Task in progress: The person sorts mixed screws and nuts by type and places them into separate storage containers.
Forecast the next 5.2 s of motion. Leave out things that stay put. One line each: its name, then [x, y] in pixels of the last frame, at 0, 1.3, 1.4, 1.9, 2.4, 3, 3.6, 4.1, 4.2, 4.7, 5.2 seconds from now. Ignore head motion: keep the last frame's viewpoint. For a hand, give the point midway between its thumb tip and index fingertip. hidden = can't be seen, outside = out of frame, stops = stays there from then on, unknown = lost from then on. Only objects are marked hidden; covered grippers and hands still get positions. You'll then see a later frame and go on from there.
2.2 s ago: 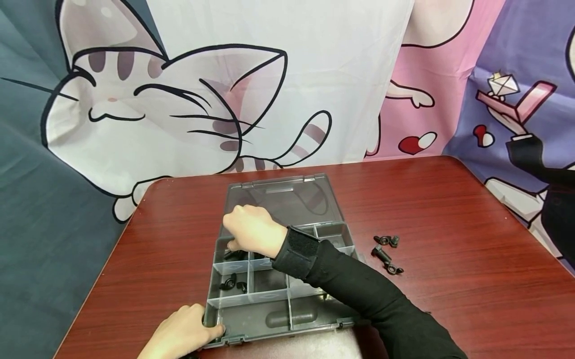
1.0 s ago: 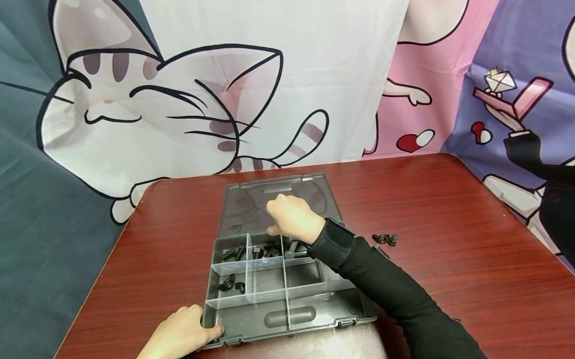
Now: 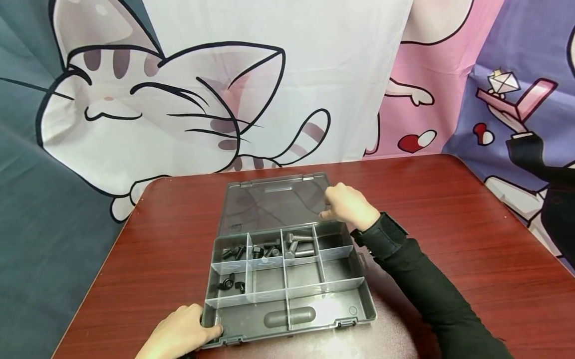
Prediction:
black wing nut: [381, 240] [381, 240] [381, 240] [379, 239] [378, 238] [377, 231] [368, 220] [359, 217] [357, 216] [339, 213] [320, 215]
right hand: [319, 216] [367, 230] [370, 232] [376, 237] [376, 236] [378, 230] [366, 220] [360, 217] [357, 216] [340, 209] [322, 210]

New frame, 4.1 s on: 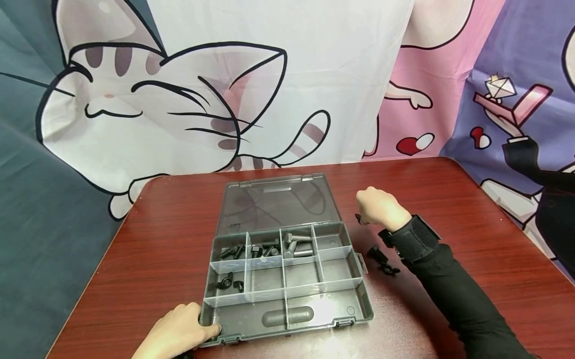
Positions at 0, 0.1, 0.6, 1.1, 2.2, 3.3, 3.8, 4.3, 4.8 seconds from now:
black wing nut: [358, 217] [356, 216] [338, 213] [320, 215] [279, 229] [226, 253] [219, 270] [220, 280] [221, 290]
right hand: [359, 217] [356, 217] [340, 209] [322, 210] [281, 222] [236, 250] [217, 263] [216, 275] [219, 275]

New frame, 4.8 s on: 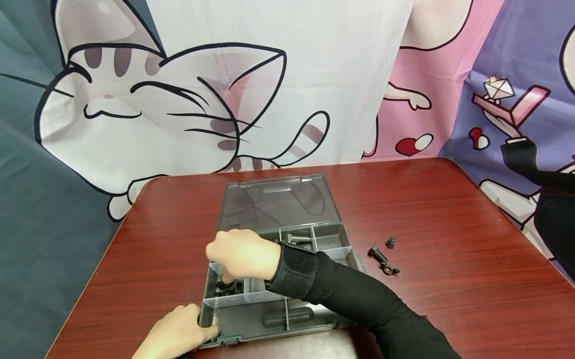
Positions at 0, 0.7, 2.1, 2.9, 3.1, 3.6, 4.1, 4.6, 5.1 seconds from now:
right hand: [219, 276] [253, 249] [309, 222] [343, 222] [356, 223] [374, 232] [381, 240] [384, 241] [384, 236]

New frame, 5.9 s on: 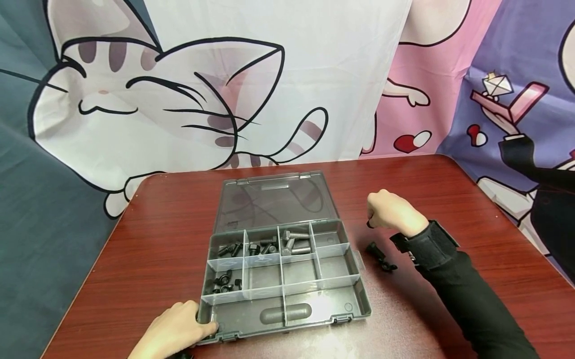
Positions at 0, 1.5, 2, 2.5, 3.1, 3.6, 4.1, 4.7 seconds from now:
short black bolt: [370, 223] [318, 222] [302, 222] [287, 223] [269, 227] [252, 236] [236, 239] hidden
right hand: [369, 224] [316, 217] [301, 215] [286, 209] [267, 219] [248, 226] [232, 231] [223, 238]

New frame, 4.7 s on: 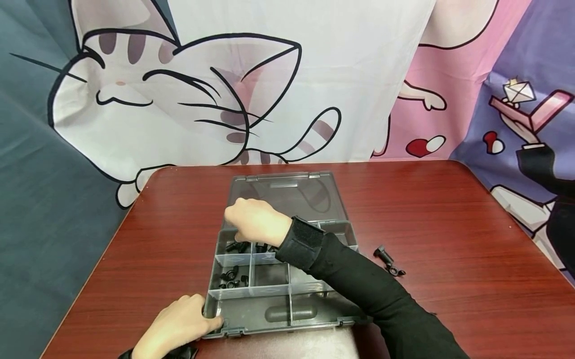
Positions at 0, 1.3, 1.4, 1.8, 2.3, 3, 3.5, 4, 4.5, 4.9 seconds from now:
right hand: [233, 234] [256, 224] [260, 223] [284, 213] [306, 210] [340, 210] [360, 217] [369, 237] [376, 252] [376, 254]

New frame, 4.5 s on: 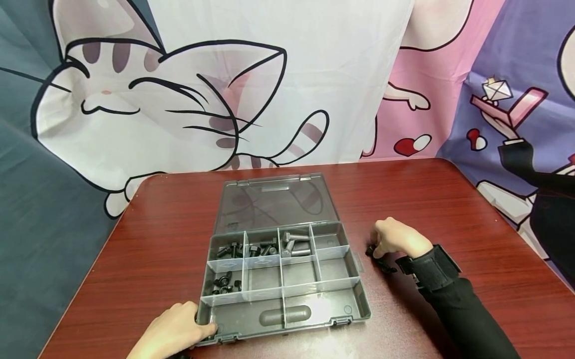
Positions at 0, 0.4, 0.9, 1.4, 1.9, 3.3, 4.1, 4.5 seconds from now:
long black hex bolt: [375, 254] [374, 254] [374, 252] [378, 235] [373, 221] [324, 222] [296, 229] [284, 233]
right hand: [367, 251] [367, 253] [368, 250] [371, 235] [366, 224] [324, 220] [296, 224] [283, 229]

